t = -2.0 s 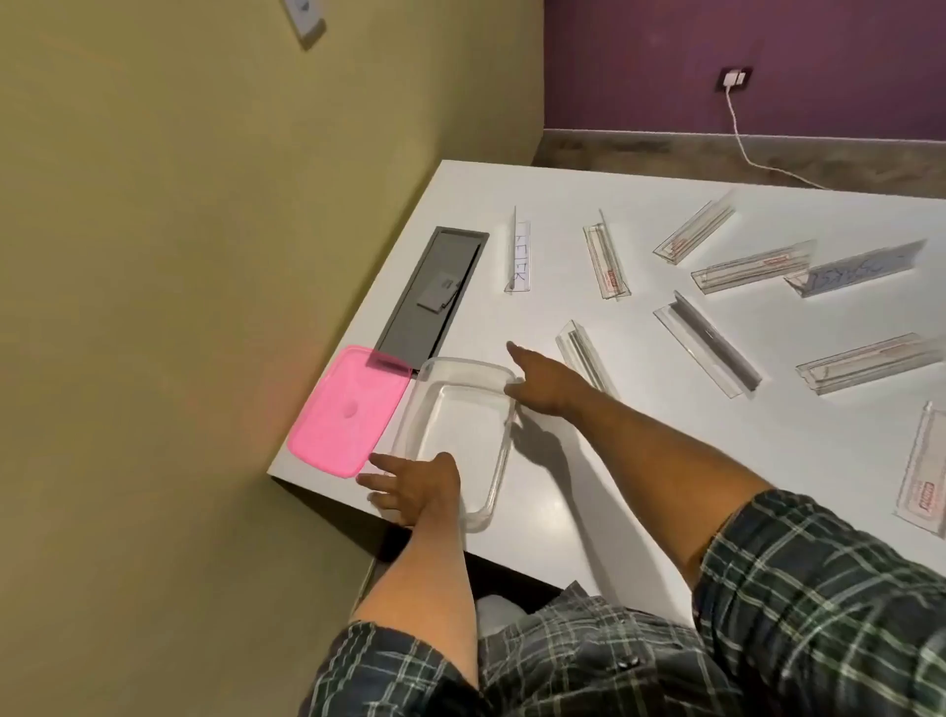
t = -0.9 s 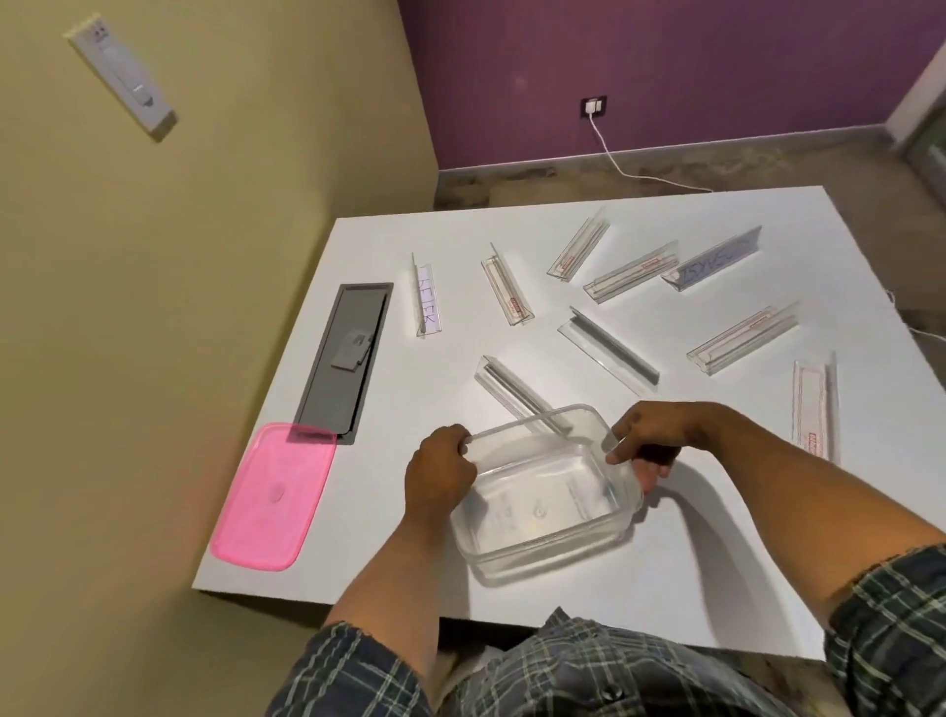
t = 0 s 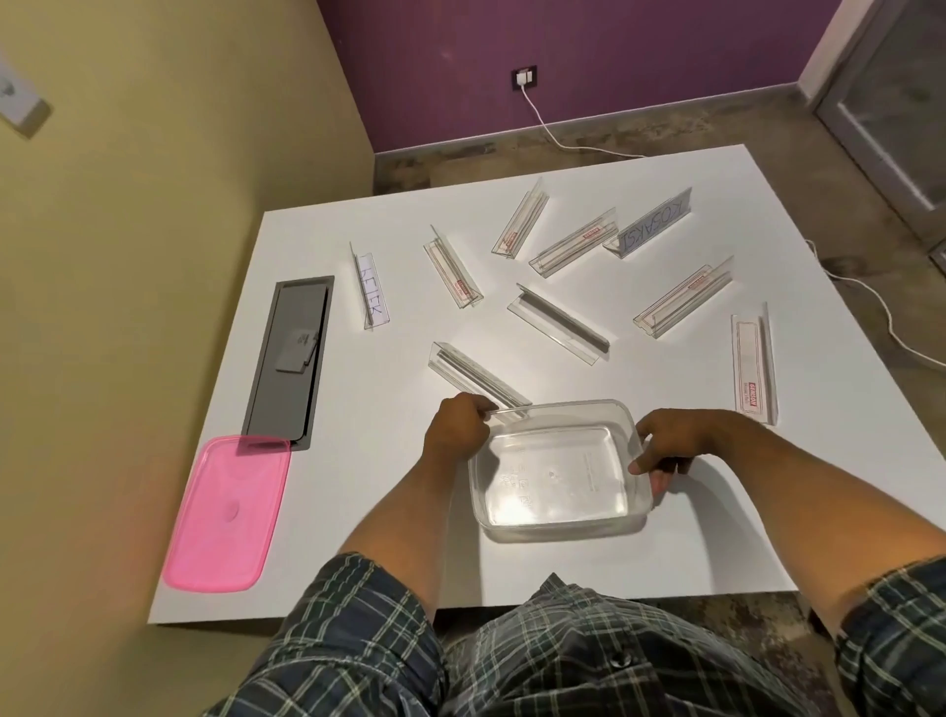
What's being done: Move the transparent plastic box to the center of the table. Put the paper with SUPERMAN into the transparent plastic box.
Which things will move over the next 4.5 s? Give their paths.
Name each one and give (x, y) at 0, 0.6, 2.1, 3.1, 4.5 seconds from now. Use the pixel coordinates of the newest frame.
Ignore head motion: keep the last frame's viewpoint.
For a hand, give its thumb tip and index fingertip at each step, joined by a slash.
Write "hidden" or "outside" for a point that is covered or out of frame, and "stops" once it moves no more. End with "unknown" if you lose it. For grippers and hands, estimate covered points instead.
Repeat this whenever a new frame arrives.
SUPERMAN paper in acrylic stand: (479, 378) (479, 378) (473, 347) (512, 386) (559, 452)
left hand: (473, 426)/(495, 414) (457, 375)/(446, 365) (425, 347)/(432, 334) (496, 386)/(506, 387) (515, 461)/(509, 436)
right hand: (635, 474)/(641, 463) (553, 369)/(572, 375) (510, 391)/(518, 362) (570, 336)/(570, 311) (612, 451)/(611, 436)

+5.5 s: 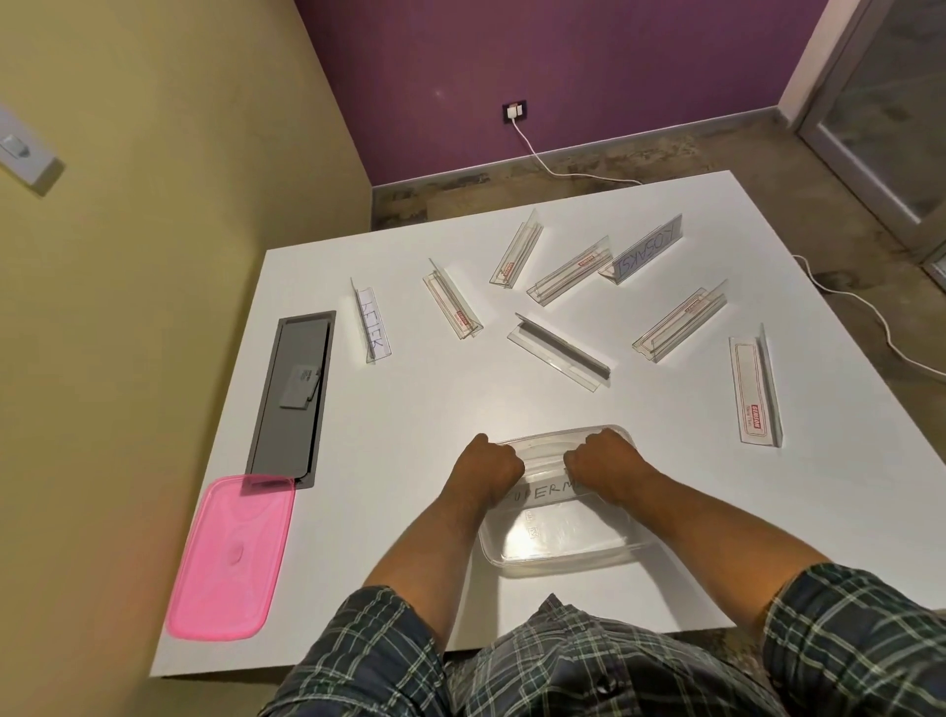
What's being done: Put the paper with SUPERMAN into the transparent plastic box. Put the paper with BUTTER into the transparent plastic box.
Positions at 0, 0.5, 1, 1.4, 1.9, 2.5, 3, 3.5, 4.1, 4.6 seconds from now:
BUTTER paper in acrylic stand: (560, 352) (560, 352) (560, 352) (560, 352) (560, 352) (528, 363) (528, 383) (557, 456) (564, 503) (567, 507)
left hand: (485, 469)/(499, 473) (488, 470)/(499, 475) (518, 381)/(515, 369) (527, 381)/(521, 338) (553, 367)/(529, 335) (467, 362)/(466, 360) (465, 404)/(462, 397) (487, 468)/(483, 457) (495, 515)/(494, 504) (492, 498)/(495, 491)
right hand: (596, 468)/(586, 460) (596, 465)/(587, 465) (582, 376)/(603, 385) (610, 375)/(625, 372) (614, 364)/(609, 366) (606, 358)/(601, 350) (586, 404)/(585, 327) (625, 479)/(610, 431) (640, 515)/(638, 480) (633, 513)/(634, 486)

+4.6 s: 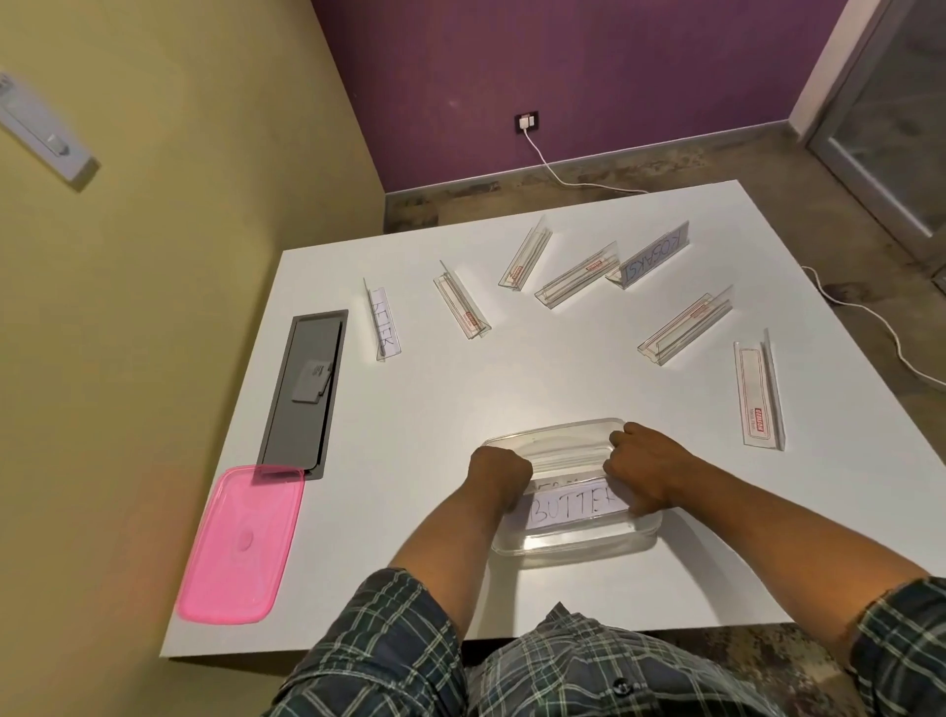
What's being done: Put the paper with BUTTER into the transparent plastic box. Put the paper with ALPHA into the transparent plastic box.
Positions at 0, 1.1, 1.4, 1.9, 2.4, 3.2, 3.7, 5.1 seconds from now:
BUTTER paper in acrylic stand: (571, 504) (567, 526) stops
ALPHA / PETER paper in acrylic stand: (381, 319) (381, 319) (381, 319) (381, 319) (381, 319) (385, 330) (447, 331) (553, 459)
left hand: (497, 492)/(500, 485) (526, 523)/(510, 502) (519, 443)/(503, 461) (379, 357)/(374, 363) (383, 367)/(368, 349) (374, 366)/(353, 330) (422, 349)/(378, 320) (552, 455)/(557, 450)
right hand: (635, 509)/(637, 484) (616, 514)/(608, 484) (547, 451)/(575, 434) (431, 347)/(448, 347) (384, 332)/(394, 334) (423, 316)/(412, 323) (510, 324)/(490, 328) (597, 479)/(573, 436)

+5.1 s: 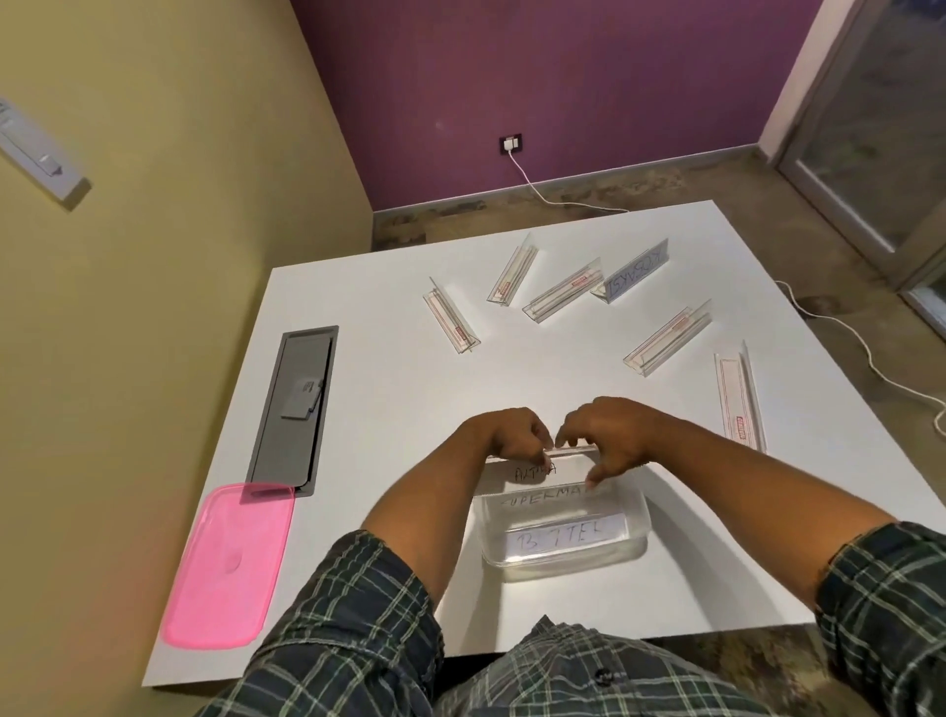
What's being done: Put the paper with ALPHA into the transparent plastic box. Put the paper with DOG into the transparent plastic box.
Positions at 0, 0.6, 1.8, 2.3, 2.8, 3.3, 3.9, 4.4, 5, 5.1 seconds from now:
ALPHA / PETER paper in acrylic stand: (544, 470) (547, 476) stops
DOG paper in acrylic stand: (451, 315) (451, 315) (451, 315) (451, 315) (451, 315) (451, 315) (448, 310) (475, 329) (520, 379) (525, 386)
left hand: (543, 466)/(548, 460) (530, 495)/(518, 464) (483, 474)/(493, 478) (520, 451)/(500, 462) (460, 377)/(459, 384) (458, 333)/(453, 337) (459, 339)/(467, 339) (441, 362)/(456, 354) (446, 389)/(473, 387) (454, 396)/(479, 396)
right hand: (588, 488)/(563, 447) (599, 480)/(573, 455) (600, 457)/(589, 462) (555, 454)/(571, 450) (529, 363)/(525, 353) (487, 328)/(492, 327) (473, 329)/(468, 350) (510, 313)/(519, 282) (562, 384)/(542, 339) (569, 395)/(550, 351)

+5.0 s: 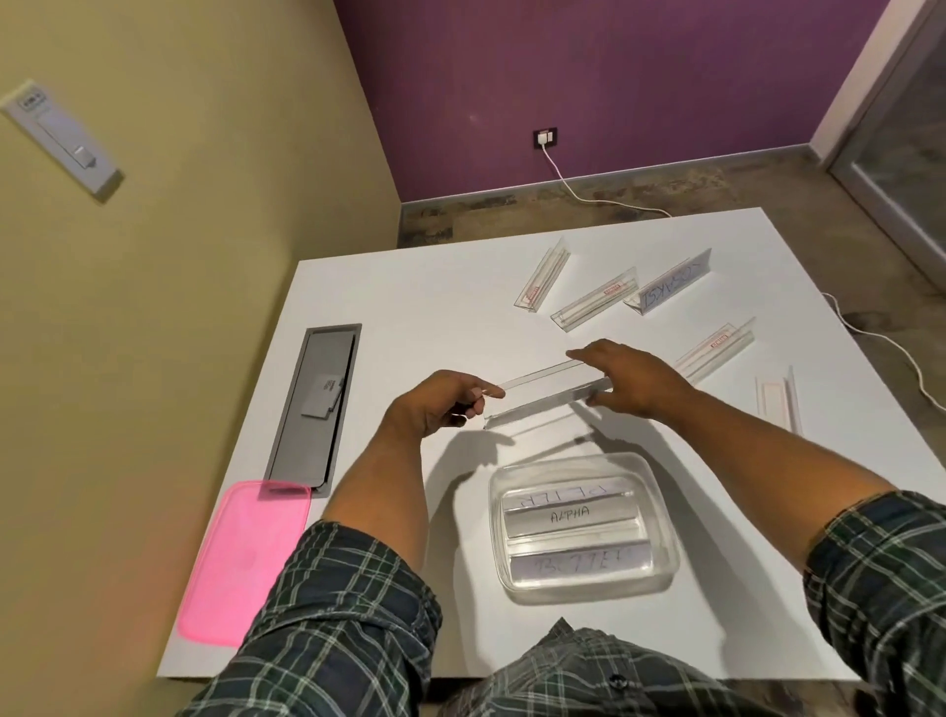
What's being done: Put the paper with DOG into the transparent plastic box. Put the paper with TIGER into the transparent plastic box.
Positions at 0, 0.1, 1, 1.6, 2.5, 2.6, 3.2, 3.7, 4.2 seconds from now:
DOG paper in acrylic stand: (545, 393) (551, 401) (574, 524) (577, 548) stops
TIGER / CHAN paper in acrylic stand: (776, 401) (776, 401) (776, 401) (776, 401) (776, 401) (776, 401) (776, 401) (776, 401) (779, 431)
left hand: (468, 402)/(497, 401) (476, 409)/(503, 411) (538, 543)/(530, 514) (535, 554)/(526, 531) (510, 534)/(511, 522) (511, 533)/(512, 518) (590, 493)/(570, 496) (721, 486)/(718, 485) (795, 483)/(788, 471)
right hand: (591, 402)/(572, 353) (598, 416)/(580, 367) (622, 532)/(611, 496) (618, 554)/(623, 518) (624, 535)/(622, 526) (625, 534)/(622, 527) (612, 491)/(628, 484) (790, 466)/(796, 450) (804, 511)/(800, 472)

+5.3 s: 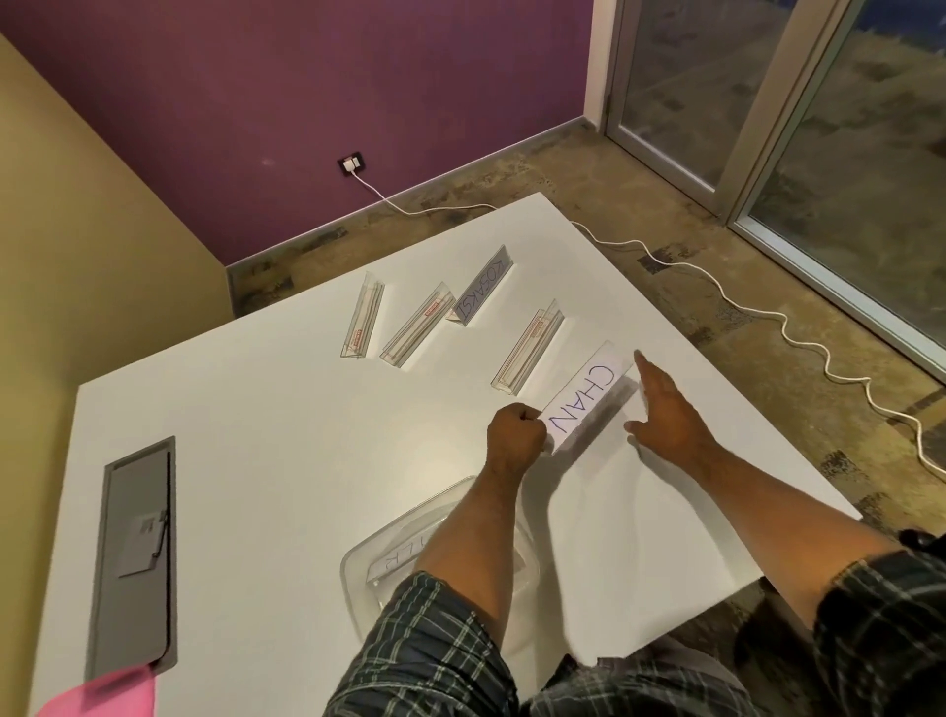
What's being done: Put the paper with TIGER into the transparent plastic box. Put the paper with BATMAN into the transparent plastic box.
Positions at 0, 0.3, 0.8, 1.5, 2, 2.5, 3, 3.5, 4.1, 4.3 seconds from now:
TIGER / CHAN paper in acrylic stand: (585, 398) (541, 423) (446, 469) (425, 528) (436, 542) (436, 548) (442, 549) (463, 543) (463, 543) hidden
left hand: (529, 440)/(542, 429) (473, 449)/(492, 443) (356, 513)/(382, 504) (367, 597)/(357, 570) (353, 582)/(361, 569) (348, 581)/(360, 570) (351, 581)/(360, 578) (411, 469)/(399, 496) (483, 397)/(468, 380) (498, 382)/(485, 379)
right hand: (624, 431)/(630, 359) (584, 423)/(577, 367) (494, 480)/(480, 434) (468, 528)/(457, 495) (478, 541)/(472, 503) (485, 509)/(477, 516) (483, 510)/(480, 509) (446, 461)/(460, 453) (559, 348)/(569, 314) (558, 341)/(564, 296)

